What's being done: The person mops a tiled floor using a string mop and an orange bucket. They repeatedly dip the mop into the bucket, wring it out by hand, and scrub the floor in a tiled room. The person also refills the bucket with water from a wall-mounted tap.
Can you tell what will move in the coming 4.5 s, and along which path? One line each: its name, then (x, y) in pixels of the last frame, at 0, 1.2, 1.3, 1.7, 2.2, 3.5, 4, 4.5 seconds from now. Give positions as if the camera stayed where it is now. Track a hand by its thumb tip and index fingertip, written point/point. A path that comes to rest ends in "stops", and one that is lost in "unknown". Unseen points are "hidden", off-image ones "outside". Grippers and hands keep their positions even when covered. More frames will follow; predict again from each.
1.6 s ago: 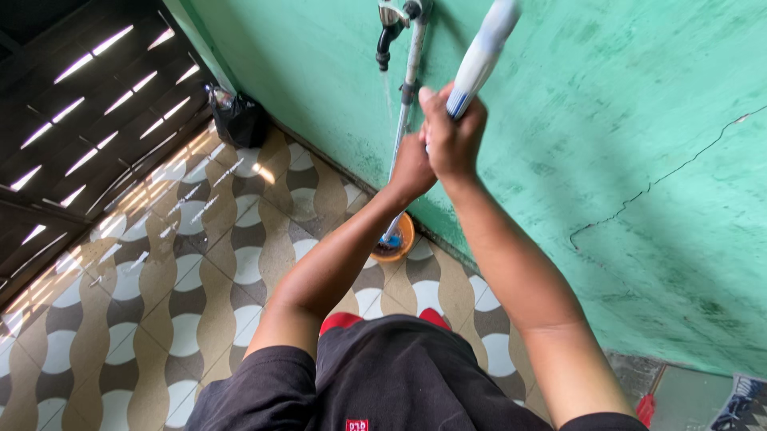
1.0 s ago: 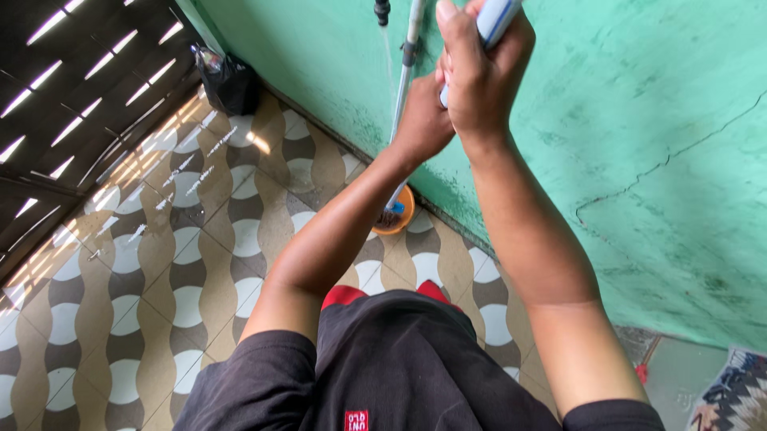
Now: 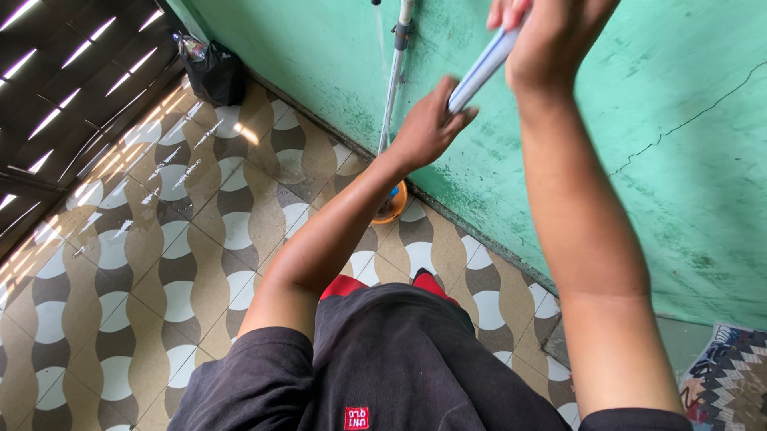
string mop with blue and white handle: (470, 86) (412, 230) (408, 231) (392, 231) (385, 225) (373, 224) stops
left hand: (480, 110)/(460, 90) (373, 214)/(375, 213) (373, 206)/(375, 205) (369, 196)/(380, 199) (370, 194)/(383, 198) (360, 194)/(376, 200) (356, 202)/(376, 210) (361, 187)/(372, 191)
right hand: outside/(534, 2) (397, 222)/(405, 225) (393, 217)/(397, 224) (392, 241)/(396, 236) (380, 193)/(377, 196) (385, 191)/(380, 200) (377, 186)/(362, 192) (377, 191)/(364, 196)

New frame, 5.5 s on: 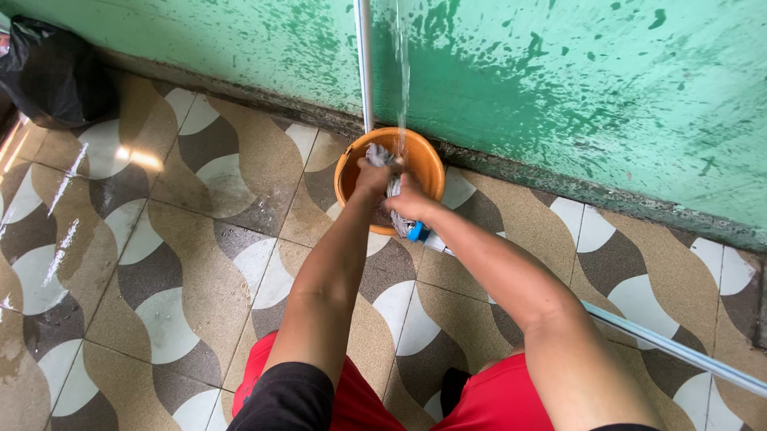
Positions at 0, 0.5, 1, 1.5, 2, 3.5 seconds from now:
string mop with blue and white handle: (434, 242) (441, 232) (426, 238) (428, 234) (474, 251) hidden
left hand: (400, 156)/(372, 162) (375, 145)/(393, 154) (377, 153)/(376, 164) (376, 146)/(373, 156) (369, 145)/(368, 152) unknown
right hand: (386, 203)/(395, 176) (385, 166)/(389, 178) (385, 152)/(404, 172) (388, 149)/(390, 161) (492, 279)/(497, 279) unknown

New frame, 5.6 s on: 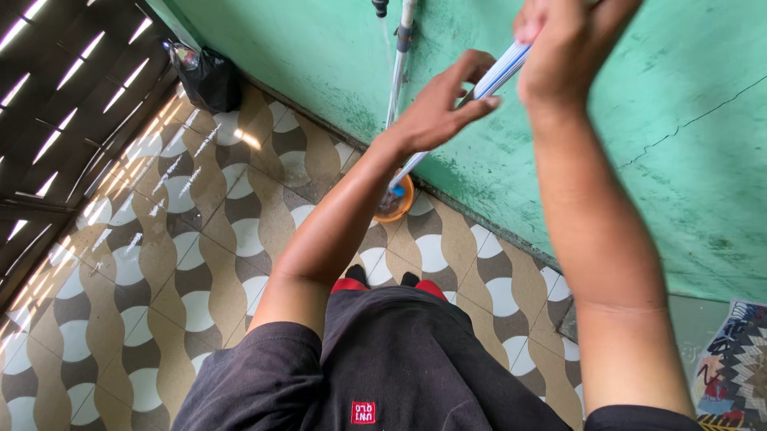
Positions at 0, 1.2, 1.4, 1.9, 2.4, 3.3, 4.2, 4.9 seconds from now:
string mop with blue and white handle: (485, 86) (479, 136) (467, 150) (374, 198) (146, 328) outside outside outside
orange bucket: (391, 198) (391, 198) (391, 198) (327, 243) (136, 383) outside outside outside
left hand: (493, 102)/(483, 62) (459, 148)/(449, 119) (471, 149)/(457, 148) (383, 194)/(383, 188) (179, 311)/(181, 303) outside outside outside
right hand: outside/(550, 8) (499, 73)/(505, 95) (492, 93)/(500, 109) (363, 162)/(387, 166) (73, 335)/(97, 325) outside outside outside

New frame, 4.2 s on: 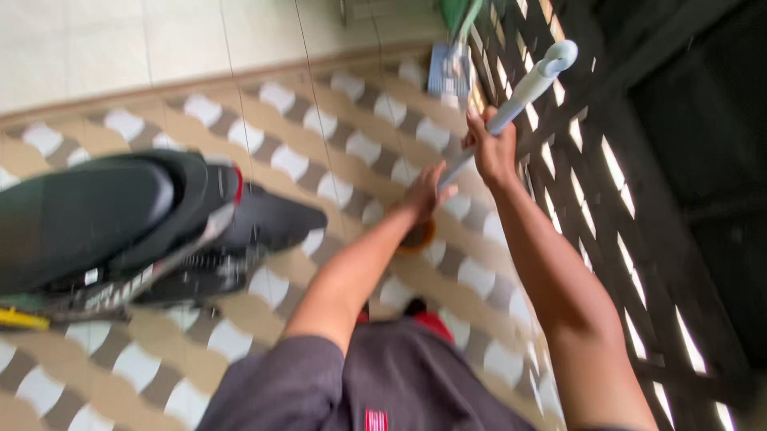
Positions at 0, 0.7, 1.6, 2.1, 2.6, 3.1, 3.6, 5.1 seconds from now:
string mop with blue and white handle: (461, 162) (488, 108) (484, 117) (509, 30) outside outside outside outside
orange bucket: (413, 231) (428, 203) (432, 131) (404, 158) stops
left hand: (455, 184)/(445, 158) (474, 144)/(465, 134) (468, 132)/(459, 125) (488, 69)/(481, 61) outside outside outside (451, 52)/(450, 59)
right hand: (470, 106)/(475, 128) (494, 56)/(503, 66) (484, 89)/(497, 99) outside outside outside outside outside

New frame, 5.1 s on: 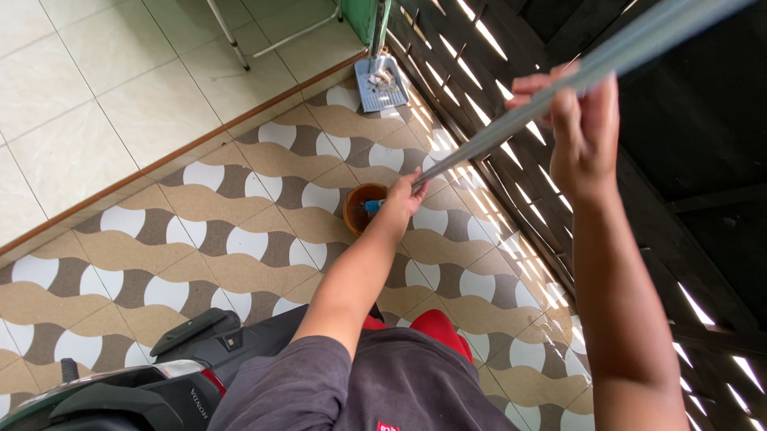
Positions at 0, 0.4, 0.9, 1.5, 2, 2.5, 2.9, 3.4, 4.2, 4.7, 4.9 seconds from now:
string mop with blue and white handle: (485, 141) (483, 197) (433, 213) (398, 226) (395, 223) (392, 225) (396, 231) (401, 230) (395, 229) (400, 224) (405, 222)
left hand: (418, 172)/(418, 176) (429, 189)/(429, 188) (401, 215)/(399, 213) (362, 207)/(375, 207) (388, 209)/(393, 214) (361, 203)/(376, 203) (370, 198)/(370, 197) (367, 196)/(373, 199) (375, 197)/(379, 198) (373, 200)/(368, 205) (374, 208)/(364, 210)
right hand: (563, 89)/(554, 84) (471, 192)/(475, 205) (407, 206)/(415, 211) (394, 209)/(400, 214) (375, 192)/(377, 202) (376, 197)/(371, 201) (376, 211)/(378, 204) (377, 210)/(377, 206) (379, 194)/(383, 198) (386, 193)/(386, 197) (391, 189)/(390, 193)

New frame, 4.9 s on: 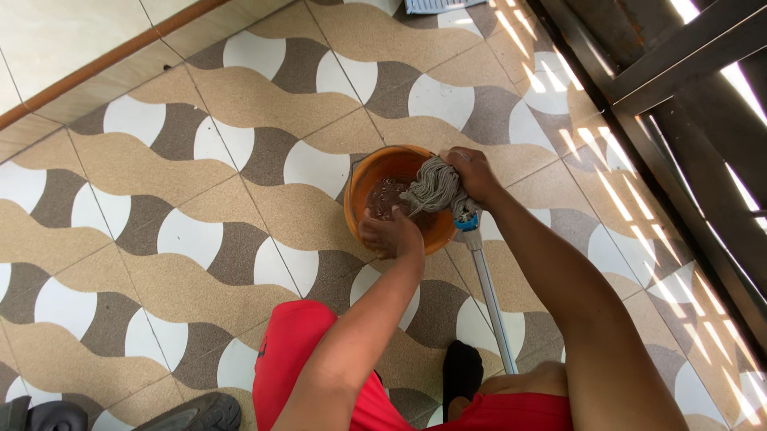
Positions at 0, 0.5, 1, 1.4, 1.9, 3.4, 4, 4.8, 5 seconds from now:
string mop with blue and white handle: (477, 254) (478, 251) (469, 243) (549, 232) hidden hidden hidden hidden hidden
orange bucket: (401, 201) (401, 197) (431, 148) (452, 114) (452, 114) hidden hidden hidden hidden
left hand: (392, 206)/(366, 209) (374, 213)/(365, 214) (384, 171)/(394, 175) (524, 120)/(499, 111) unknown
right hand: (443, 154)/(439, 167) (446, 155)/(447, 166) (439, 139)/(443, 140) (477, 28)/outside unknown

